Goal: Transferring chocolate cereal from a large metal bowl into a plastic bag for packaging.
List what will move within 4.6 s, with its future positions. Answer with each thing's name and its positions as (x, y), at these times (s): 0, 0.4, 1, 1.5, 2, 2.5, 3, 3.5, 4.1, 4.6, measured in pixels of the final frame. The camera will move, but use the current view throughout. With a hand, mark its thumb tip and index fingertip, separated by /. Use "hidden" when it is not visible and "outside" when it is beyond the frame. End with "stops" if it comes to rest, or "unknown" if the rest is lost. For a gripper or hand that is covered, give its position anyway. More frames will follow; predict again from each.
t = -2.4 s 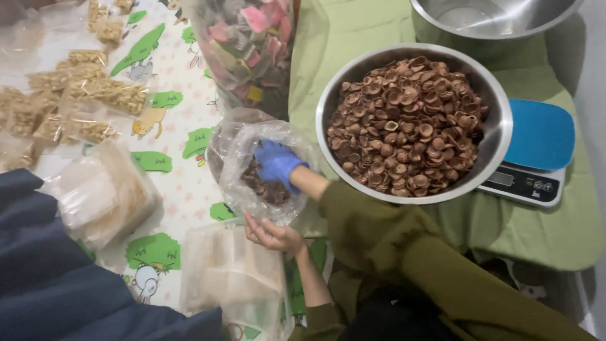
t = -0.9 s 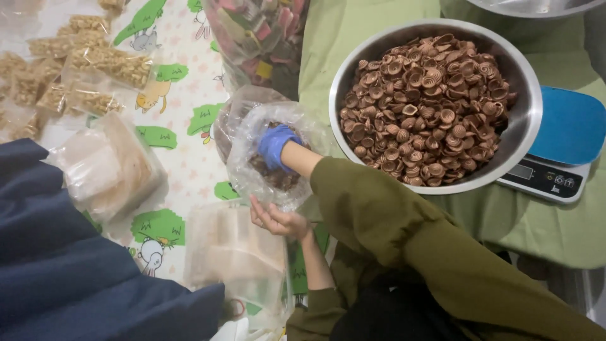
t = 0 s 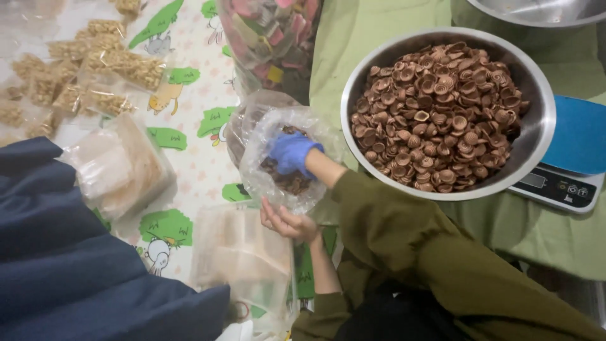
handful of chocolate cereal: hidden hidden hidden hidden hidden (283, 158) (332, 143) (442, 77) hidden hidden
right hand: (281, 170)/(280, 162) (279, 186)/(277, 154) (278, 175)/(276, 152) (275, 171)/(278, 152) (271, 171)/(278, 156) (270, 170)/(269, 158) (311, 143)/(309, 126) (427, 95)/(419, 69) (336, 201)/(324, 180) (288, 198)/(266, 167)

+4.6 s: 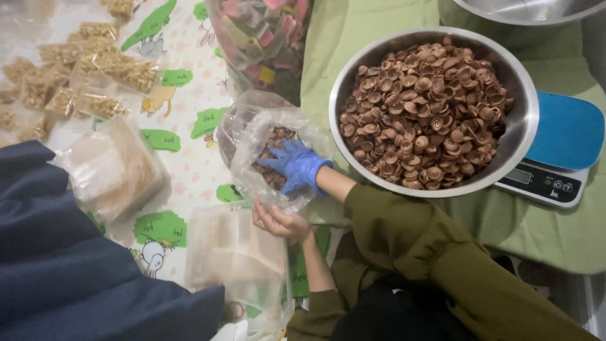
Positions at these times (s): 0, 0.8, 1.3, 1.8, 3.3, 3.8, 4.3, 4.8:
right hand: (282, 195)/(260, 164) (269, 179)/(265, 169) (257, 159)/(257, 153) (265, 147)/(268, 145) (386, 89)/(382, 57) (406, 129)/(390, 98) (283, 176)/(273, 162) (265, 183)/(253, 160)

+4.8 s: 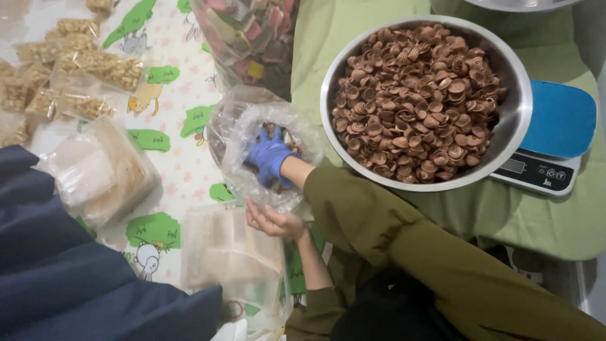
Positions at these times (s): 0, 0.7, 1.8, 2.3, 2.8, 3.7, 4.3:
right hand: (259, 181)/(246, 158) (252, 167)/(268, 146) (256, 144)/(263, 142) (264, 181)/(270, 158) (262, 169)/(267, 148) (253, 177)/(264, 162) (262, 165)/(264, 147)

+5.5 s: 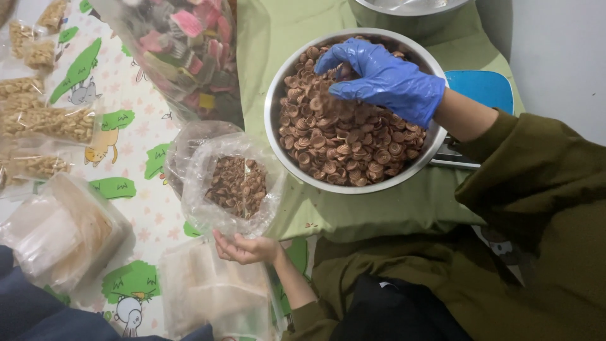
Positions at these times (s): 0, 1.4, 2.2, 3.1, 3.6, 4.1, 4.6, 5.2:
handful of chocolate cereal: hidden hidden hidden (243, 184) (277, 176) (365, 81) (400, 82) (421, 103)
right hand: (332, 88)/(320, 72) (244, 206)/(228, 192) (250, 211)/(242, 202) (223, 171)/(231, 183) (251, 154)/(261, 172) (340, 44)/(350, 69) (383, 67)/(380, 76) (414, 113)/(400, 111)

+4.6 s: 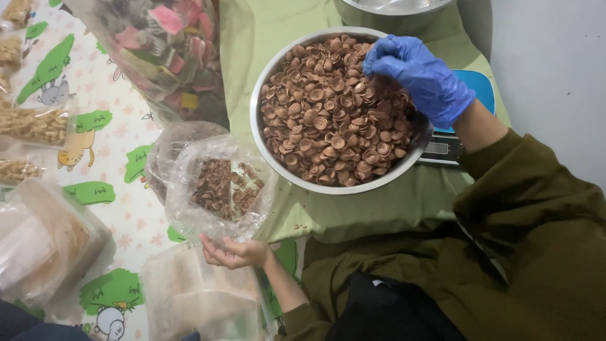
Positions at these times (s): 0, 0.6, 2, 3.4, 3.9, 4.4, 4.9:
handful of chocolate cereal: (386, 81) (406, 101) hidden hidden hidden hidden hidden
right hand: (369, 65)/(366, 74) (400, 111)/(387, 108) (210, 184)/(217, 174) (211, 176)/(214, 171) (219, 214)/(221, 182) (212, 185)/(215, 171) (207, 181)/(212, 172)

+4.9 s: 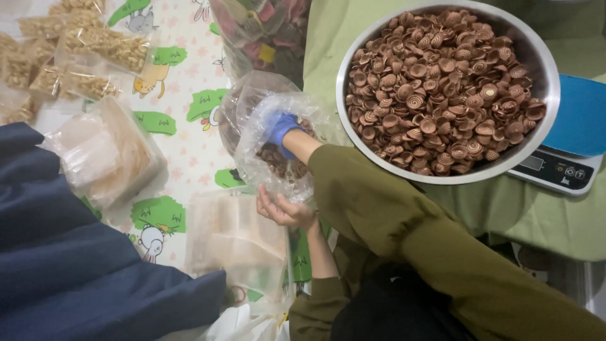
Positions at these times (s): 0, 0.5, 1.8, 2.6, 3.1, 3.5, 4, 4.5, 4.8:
handful of chocolate cereal: hidden (281, 152) (482, 58) hidden hidden hidden hidden hidden hidden
right hand: (265, 138)/(270, 130) (281, 171)/(270, 148) (465, 74)/(457, 51) (275, 170)/(267, 127) (270, 165)/(272, 132) (274, 164)/(279, 130) (261, 153)/(278, 129) (261, 150)/(270, 133) (262, 141)/(266, 128)

